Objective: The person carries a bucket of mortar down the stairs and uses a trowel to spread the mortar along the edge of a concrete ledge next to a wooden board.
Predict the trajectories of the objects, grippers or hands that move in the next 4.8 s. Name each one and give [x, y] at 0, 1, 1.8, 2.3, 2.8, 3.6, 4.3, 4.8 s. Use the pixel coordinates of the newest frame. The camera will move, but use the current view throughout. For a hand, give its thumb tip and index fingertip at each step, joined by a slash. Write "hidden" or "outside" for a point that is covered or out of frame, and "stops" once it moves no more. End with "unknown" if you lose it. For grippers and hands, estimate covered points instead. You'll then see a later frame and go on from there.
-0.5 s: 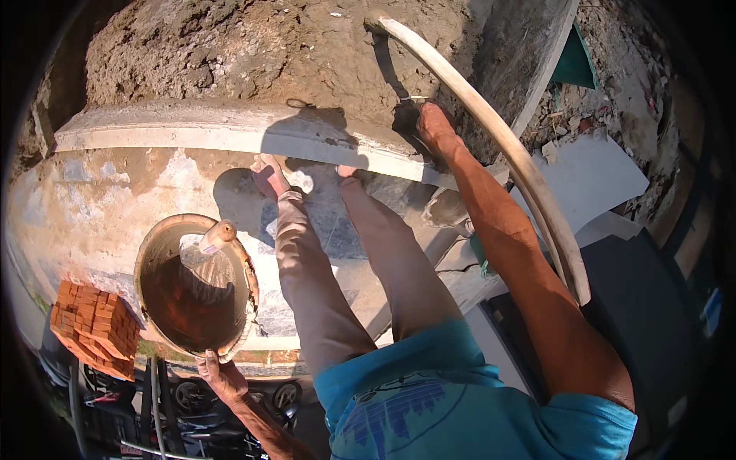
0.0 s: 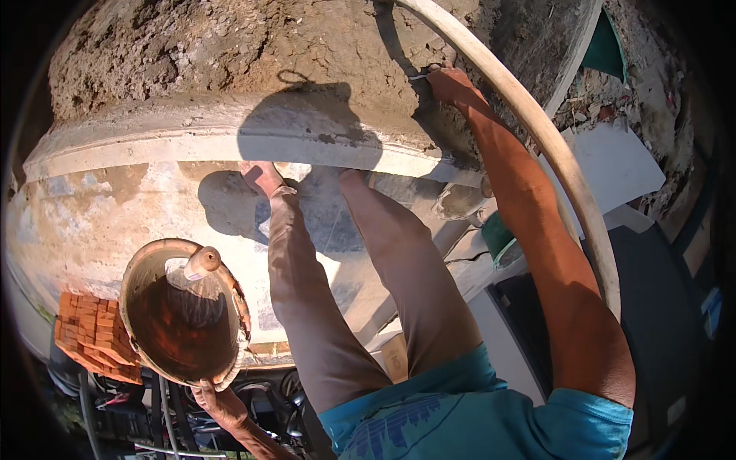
orange-brown mortar bucket: [184, 313] [166, 302] [131, 239] [230, 205] [324, 224] [389, 232] [396, 207] [417, 205]
wooden-handled trowel: [194, 274] [194, 274] [194, 274] [281, 162] [324, 201] [391, 253] [316, 311] [325, 293]
thin pale twig: [420, 77] [429, 123] hidden hidden hidden hidden hidden hidden
left hand: [201, 384]/[196, 372] [184, 387]/[171, 369] [136, 396]/[128, 384] [196, 405]/[190, 403] [331, 396]/[325, 384] [434, 325]/[424, 323] [440, 286]/[435, 286] [454, 269]/[453, 268]
right hand: [438, 87]/[438, 86] [459, 176]/[453, 156] [439, 308]/[439, 293] [412, 329]/[436, 304] [442, 325]/[453, 311] [430, 344]/[427, 333] [351, 360]/[346, 365] [368, 350]/[359, 351]

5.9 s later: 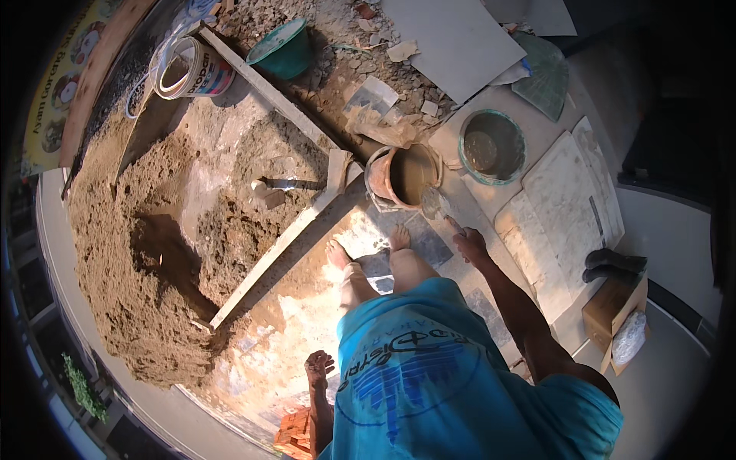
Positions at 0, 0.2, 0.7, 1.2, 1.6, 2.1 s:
wooden-handled trowel: [440, 212] [433, 195] [394, 197] [415, 229] [376, 180] [256, 152]
left hand: [325, 354]/[323, 351] [333, 365]/[333, 362] [334, 367]/[334, 363] [352, 368]/[351, 364] [344, 356]/[345, 352] [323, 361]/[326, 358]
right hand: [455, 239]/[460, 240] [448, 229]/[453, 220] [412, 210]/[413, 209] [461, 252]/[457, 252] [407, 247]/[401, 232] [298, 213]/[299, 187]

